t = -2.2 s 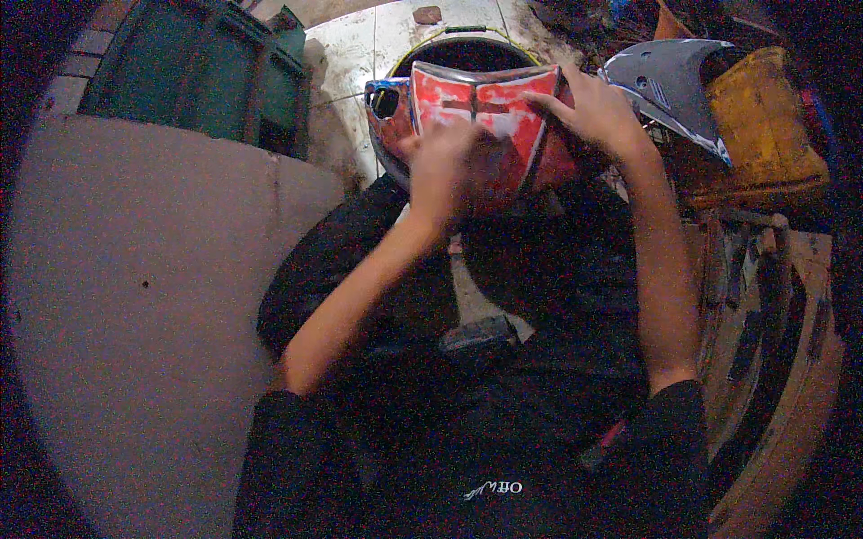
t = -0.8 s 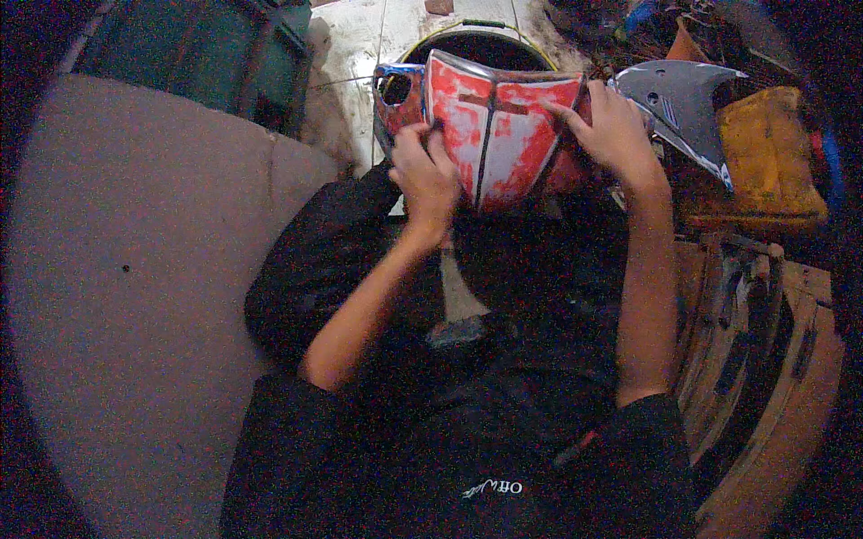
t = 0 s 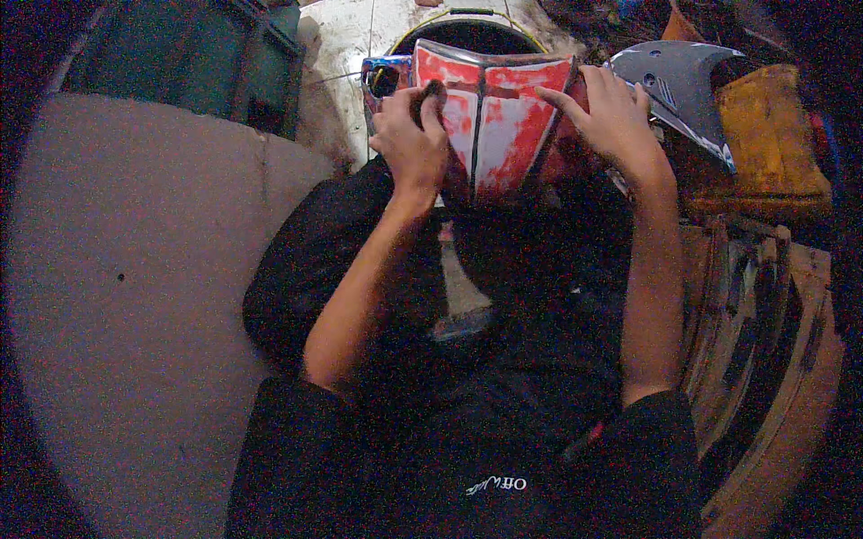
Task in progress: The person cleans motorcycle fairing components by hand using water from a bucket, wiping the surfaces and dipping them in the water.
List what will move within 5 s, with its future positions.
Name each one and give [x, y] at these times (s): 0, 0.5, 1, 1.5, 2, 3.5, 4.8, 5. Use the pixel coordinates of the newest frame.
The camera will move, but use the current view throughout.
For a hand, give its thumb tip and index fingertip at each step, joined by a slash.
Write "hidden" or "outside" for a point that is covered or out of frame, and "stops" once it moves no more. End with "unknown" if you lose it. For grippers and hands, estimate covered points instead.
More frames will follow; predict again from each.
red and grey worn fairing panel: [483, 124] [481, 145] [478, 195] [495, 196] [509, 188] [483, 181] [482, 168] [479, 170]
small dark piece of sandpaper: [431, 92] [492, 163] [471, 170] [511, 219] [525, 184] hidden hidden hidden
left hand: [445, 114]/[441, 102] [478, 172]/[484, 151] [467, 184]/[462, 171] [506, 228]/[510, 212] [525, 217]/[533, 196] [511, 220]/[518, 203] [512, 224]/[524, 208] [515, 212]/[524, 193]
right hand: [552, 97]/[586, 68] [539, 111]/[578, 84] [512, 155]/[558, 107] [533, 166]/[572, 118] [540, 160]/[576, 114] [537, 142]/[566, 108] [530, 140]/[559, 109] [530, 141]/[559, 107]

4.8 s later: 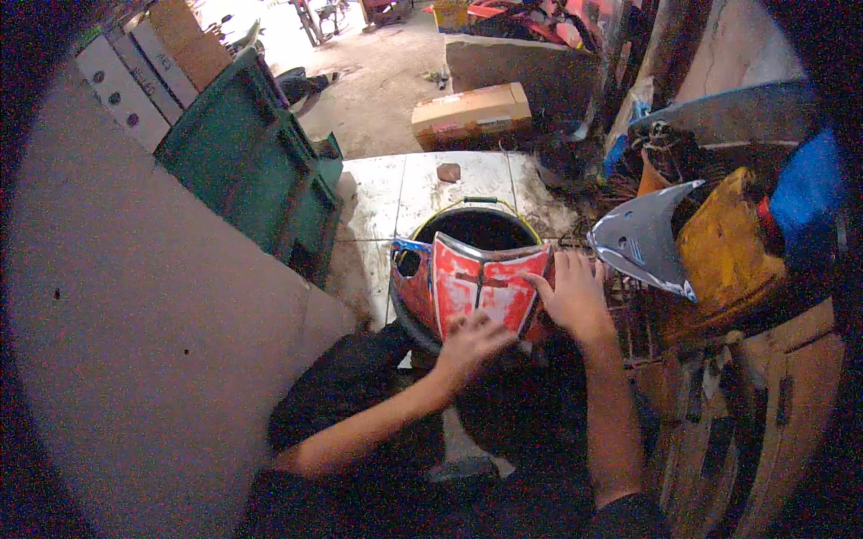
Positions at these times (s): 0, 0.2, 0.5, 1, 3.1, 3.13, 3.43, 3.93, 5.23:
left hand: [496, 349]/[510, 337] [501, 338]/[513, 324] [495, 328]/[507, 307] [497, 336]/[510, 317] [500, 326]/[510, 309] [497, 315]/[504, 297] [496, 314]/[500, 298] [514, 350]/[527, 334] [497, 336]/[507, 325]
right hand: [528, 277]/[559, 256] [527, 278]/[559, 255] [531, 276]/[560, 257] [533, 276]/[563, 258] [525, 280]/[557, 256] [523, 281]/[556, 256] [525, 279]/[557, 260] [545, 281]/[577, 262] unknown

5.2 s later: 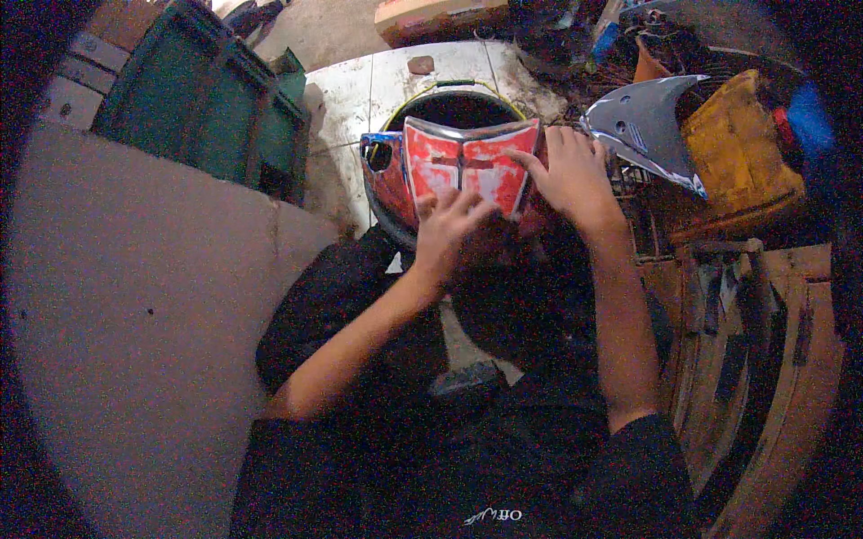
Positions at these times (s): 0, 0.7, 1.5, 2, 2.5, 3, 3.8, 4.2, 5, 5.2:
small dark piece of sandpaper: hidden [455, 192] [429, 168] [402, 175] [453, 175] [409, 142] [393, 140] [412, 140] [487, 210] [467, 173]
left hand: [477, 219]/[486, 206] [449, 201]/[453, 184] [426, 180]/[421, 169] [403, 187]/[398, 176] [443, 187]/[444, 173] [410, 152]/[406, 144] [401, 145]/[397, 137] [415, 149]/[412, 143] [477, 205]/[478, 191] [457, 186]/[463, 174]

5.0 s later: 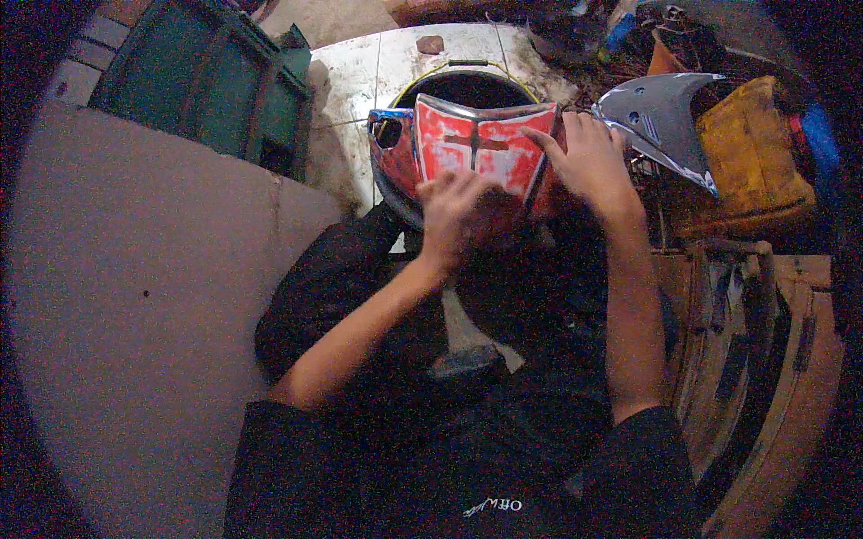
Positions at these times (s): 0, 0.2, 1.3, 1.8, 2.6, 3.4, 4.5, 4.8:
small dark piece of sandpaper: [495, 193] [476, 153] [488, 161] [509, 204] [443, 163] [424, 143] [436, 147] [430, 148]
left hand: [484, 187]/[486, 172] [465, 165]/[472, 154] [480, 181]/[482, 163] [491, 210]/[500, 197] [446, 174]/[447, 158] [423, 156]/[420, 145] [443, 169]/[434, 166] [431, 156]/[426, 160]

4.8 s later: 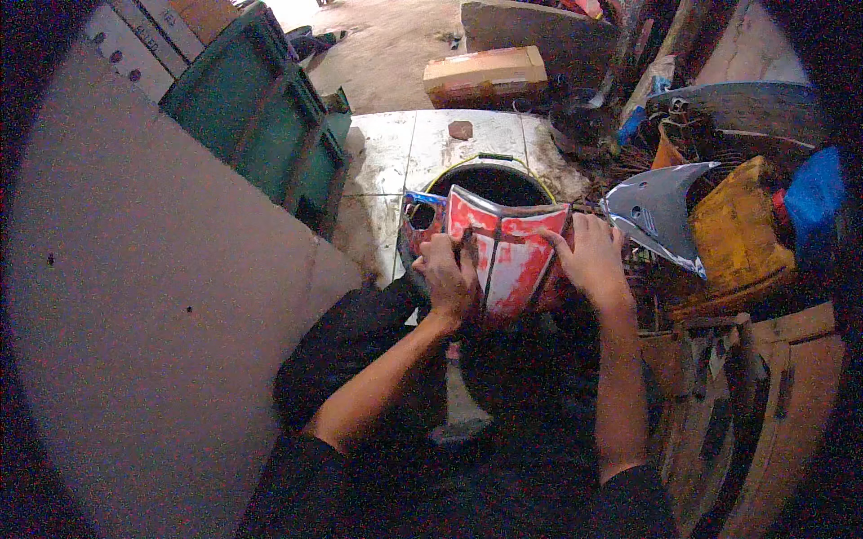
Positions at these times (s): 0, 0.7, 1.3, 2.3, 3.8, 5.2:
small dark piece of sandpaper: [465, 237] [472, 238] [477, 255] [492, 276] hidden hidden
left hand: [465, 245]/[460, 247] [474, 246]/[468, 248] [478, 256]/[471, 261] [481, 287]/[482, 273] [447, 246]/[436, 246] [445, 256]/[434, 255]

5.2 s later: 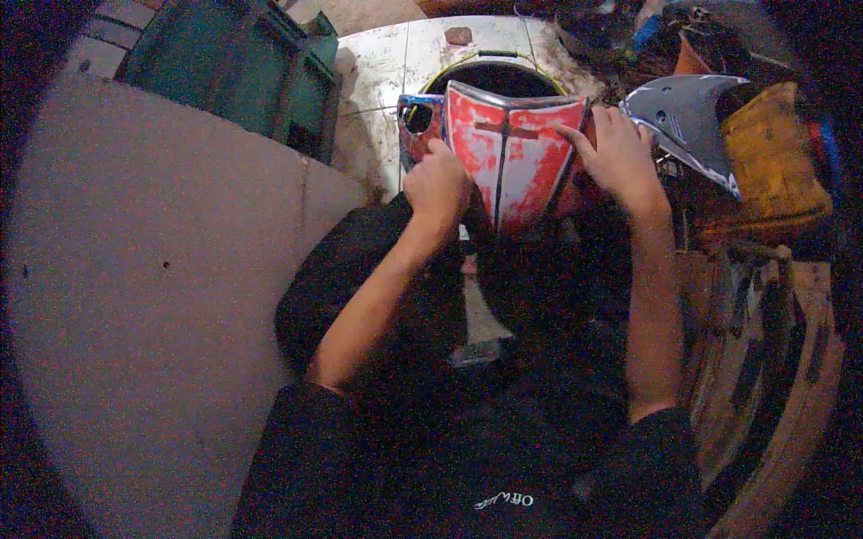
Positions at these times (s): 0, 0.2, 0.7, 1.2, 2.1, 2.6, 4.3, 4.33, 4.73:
left hand: [450, 159]/[437, 159] [456, 165]/[445, 164] [467, 172]/[455, 174] [474, 194]/[470, 195] [474, 187]/[467, 185] [459, 156]/[450, 152] [465, 184]/[458, 183] [462, 174]/[454, 174] [459, 152]/[451, 153]

